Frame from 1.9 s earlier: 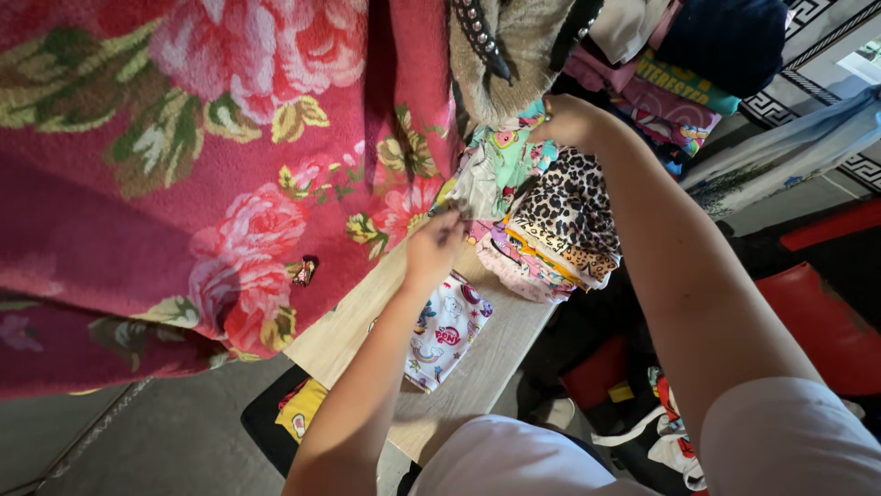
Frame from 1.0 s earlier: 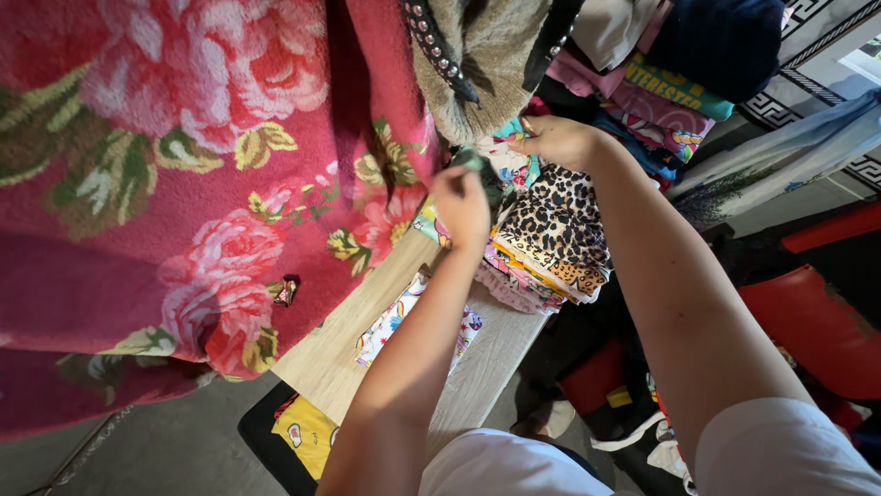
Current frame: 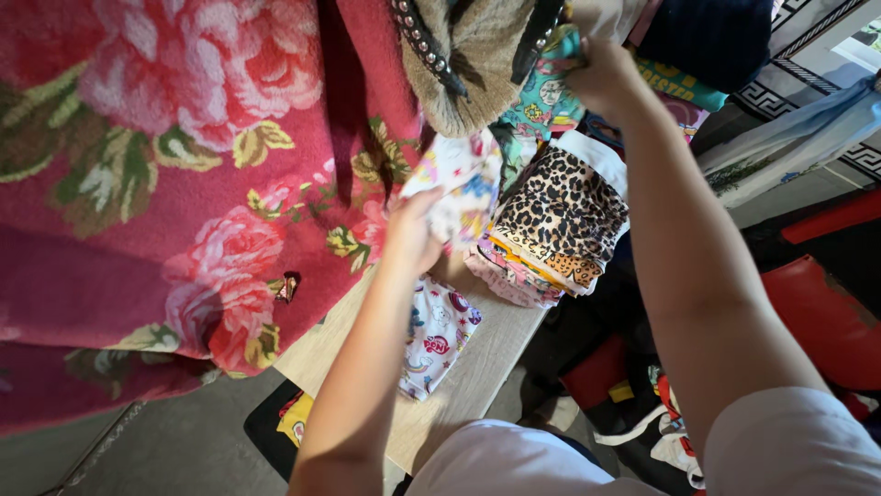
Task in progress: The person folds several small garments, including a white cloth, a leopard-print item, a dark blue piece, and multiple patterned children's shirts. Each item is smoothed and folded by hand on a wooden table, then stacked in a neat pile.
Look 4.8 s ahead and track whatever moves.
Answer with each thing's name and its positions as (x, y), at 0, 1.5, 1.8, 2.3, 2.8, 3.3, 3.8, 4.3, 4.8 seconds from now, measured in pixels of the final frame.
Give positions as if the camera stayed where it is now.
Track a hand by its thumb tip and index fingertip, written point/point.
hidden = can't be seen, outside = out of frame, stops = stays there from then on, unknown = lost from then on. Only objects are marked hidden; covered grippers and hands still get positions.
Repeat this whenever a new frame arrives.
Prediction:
white pony-print folded top: (438, 338) (424, 340) (436, 342) (461, 344) (436, 342) (498, 318) (508, 323) (452, 353) (435, 355)
white pony-print shorts: (456, 186) (329, 341) (346, 383) (328, 376) (322, 371) (432, 358) (457, 357) (426, 382) hidden
bunch of folded maroon floral and mint clothes: (542, 90) (472, 179) stops
left hand: (437, 191)/(445, 175) (295, 371)/(314, 332) (299, 394)/(323, 367) (251, 379)/(301, 357) (324, 364)/(312, 352) (424, 358)/(423, 334) (455, 344)/(453, 325) (387, 318)/(439, 312) (425, 346)/(437, 334)
right hand: (563, 90)/(559, 81) (439, 343)/(439, 318) (463, 386)/(443, 372) (416, 347)/(425, 334) (452, 310)/(449, 309) (504, 281)/(499, 282) (508, 290)/(506, 283) (449, 332)/(447, 311) (451, 354)/(447, 330)

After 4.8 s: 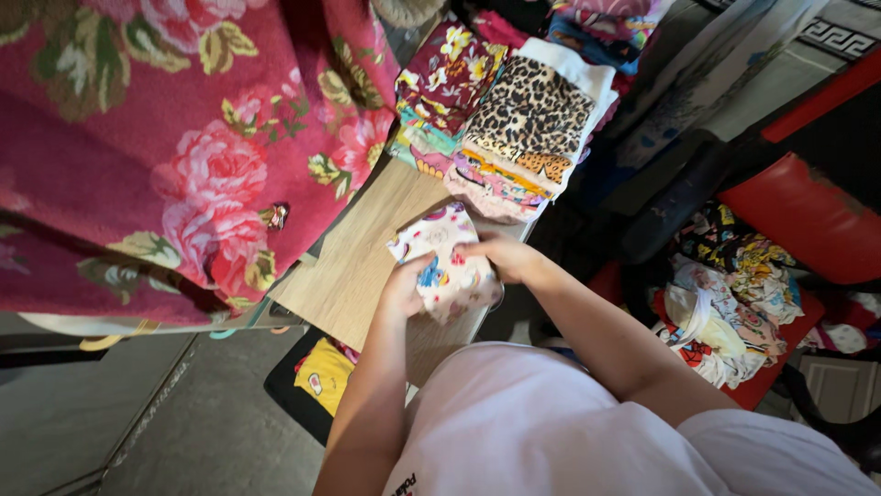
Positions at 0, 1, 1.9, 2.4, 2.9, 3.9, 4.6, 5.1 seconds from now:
white pony-print folded top: (445, 263) (542, 95) (523, 108) stops
light blue reindeer-print shorts: hidden hidden hidden hidden (697, 278) (789, 278) (660, 211) (410, 246)
light blue reindeer-print strappy top: hidden hidden hidden hidden (697, 294) (770, 323) (698, 229) (507, 255)
left hand: (434, 254)/(443, 245) (431, 238)/(449, 220) (500, 228)/(517, 221) (597, 277)/(604, 279) (678, 304)/(673, 303) (786, 261)/(781, 266) (652, 227)/(657, 218) (402, 260)/(401, 248)
right hand: (458, 251)/(452, 234) (560, 105)/(578, 89) (552, 178)/(576, 147) (677, 336)/(670, 337) (703, 302)/(736, 303) (792, 296)/(761, 280) (699, 225)/(691, 216) (528, 231)/(512, 233)

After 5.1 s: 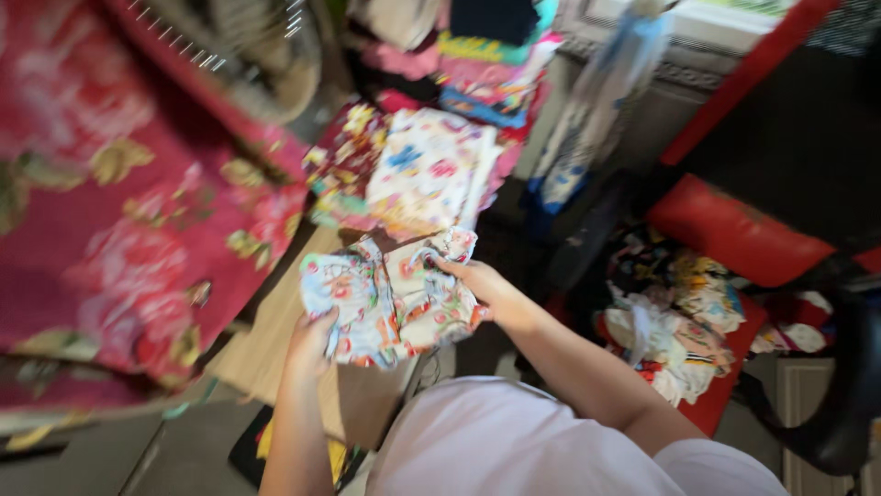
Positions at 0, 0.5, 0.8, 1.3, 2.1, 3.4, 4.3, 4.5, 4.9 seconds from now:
light blue reindeer-print shorts: (344, 296) (319, 311) (319, 308) (296, 300) (354, 296) (386, 366) (391, 274) (361, 278) (365, 317)
light blue reindeer-print strappy top: (429, 292) (395, 317) (391, 317) (317, 358) stops
left hand: (336, 311)/(337, 299) (313, 321)/(286, 304) (318, 301)/(307, 297) (270, 275)/(285, 279) (336, 296)/(325, 294) (281, 387)/(340, 369) (336, 345)/(312, 301) (340, 277)/(321, 256) (304, 289)/(263, 272)
right hand: (442, 267)/(431, 271) (427, 283)/(424, 282) (410, 292)/(408, 285) (306, 301)/(300, 271) (360, 272)/(340, 242) (435, 366)/(428, 357) (453, 312)/(445, 265) (419, 277)/(432, 261) (439, 299)/(426, 288)

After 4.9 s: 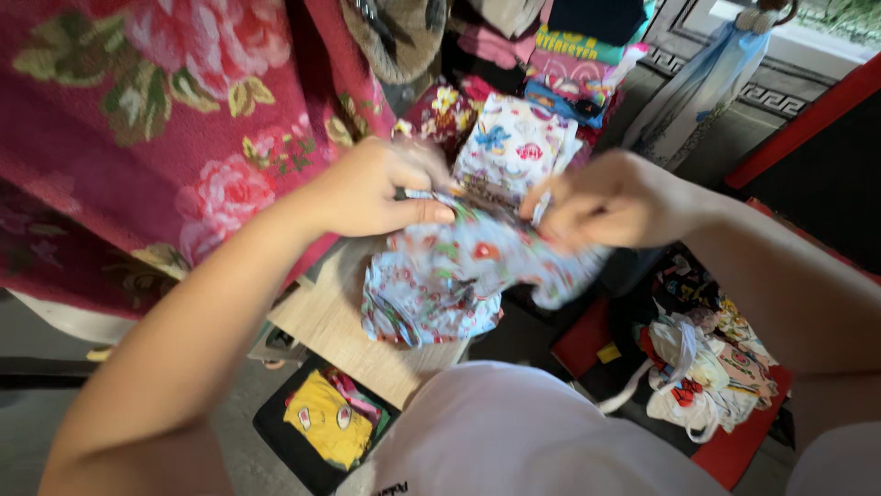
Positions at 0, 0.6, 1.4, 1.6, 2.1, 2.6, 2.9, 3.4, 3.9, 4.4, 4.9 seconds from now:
light blue reindeer-print shorts: (496, 251) (488, 228) (468, 210) (462, 195) (417, 188) (383, 188) (389, 276) stops
light blue reindeer-print strappy top: (427, 303) (427, 303) (427, 303) (427, 303) (427, 303) (427, 303) (427, 303) (427, 303) (436, 293) (458, 273) (520, 230)
left hand: (447, 215)/(406, 197) (431, 208)/(422, 182) (423, 184)/(436, 170) (442, 185)/(450, 150) (435, 182)/(419, 162) (372, 202)/(366, 162) (382, 340)/(395, 330) (379, 286)/(370, 285) (348, 273)/(344, 267) (334, 284)/(332, 271) (435, 316)/(395, 265)
right hand: (567, 243)/(555, 232) (542, 222)/(510, 184) (505, 186)/(481, 180) (489, 145)/(483, 153) (464, 169)/(470, 146) (430, 183)/(414, 126) (449, 341)/(435, 330) (418, 265)/(421, 243) (472, 276)/(501, 260) (526, 244)/(520, 229) (560, 224)/(550, 200)

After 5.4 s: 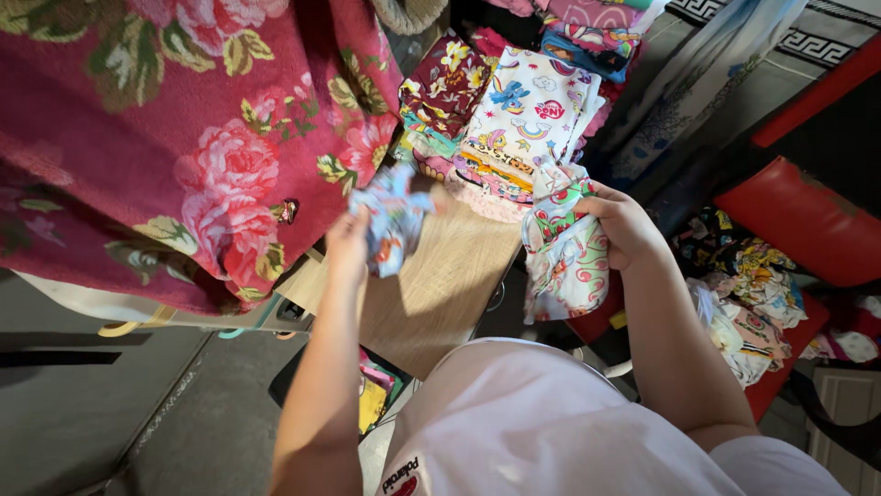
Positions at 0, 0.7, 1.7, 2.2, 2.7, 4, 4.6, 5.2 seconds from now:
light blue reindeer-print shorts: (392, 218) (413, 247) (427, 247) stops
light blue reindeer-print strappy top: (566, 245) (562, 244) (531, 250) (514, 290) (548, 262) (588, 225) (529, 185) (424, 248)
left hand: (366, 210)/(376, 218) (442, 268)/(424, 232) (487, 256)/(484, 251) (532, 269)/(534, 248) (515, 237)/(534, 244) (405, 163)/(433, 151) (399, 141)/(381, 131) (339, 157)/(314, 154)
right hand: (573, 204)/(558, 182) (575, 209)/(562, 186) (601, 202)/(589, 200) (525, 271)/(530, 259) (562, 259)/(530, 244) (658, 175)/(640, 167) (610, 167)/(606, 161) (518, 151)/(518, 138)

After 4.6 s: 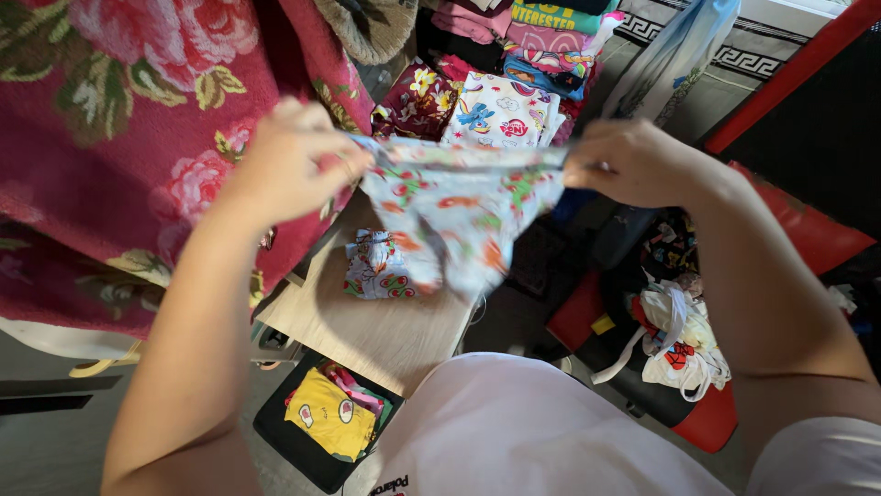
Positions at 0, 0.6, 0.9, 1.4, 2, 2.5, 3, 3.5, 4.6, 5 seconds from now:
light blue reindeer-print shorts: (387, 265) (387, 265) (387, 265) (387, 265) (387, 265) (387, 265) (387, 265) (387, 265) (387, 265) (408, 259)
light blue reindeer-print strappy top: (461, 207) (403, 267) (412, 299) (416, 303) (409, 309) (422, 281) (484, 169) (538, 281) (517, 247) (531, 247)
left hand: (368, 167)/(350, 159) (311, 186)/(287, 185) (351, 247)/(339, 230) (369, 290)/(342, 282) (321, 274)/(326, 280) (336, 271)/(348, 271) (397, 179)/(379, 125) (473, 192)/(448, 165) (449, 232)/(458, 238) (438, 306)/(429, 254)
right hand: (568, 177)/(565, 172) (483, 168)/(483, 156) (457, 234)/(452, 224) (454, 247)/(466, 242) (478, 263)/(473, 263) (514, 247)/(503, 241) (610, 162)/(618, 131) (651, 173)/(699, 150) (534, 226)/(525, 216) (542, 238)/(537, 225)

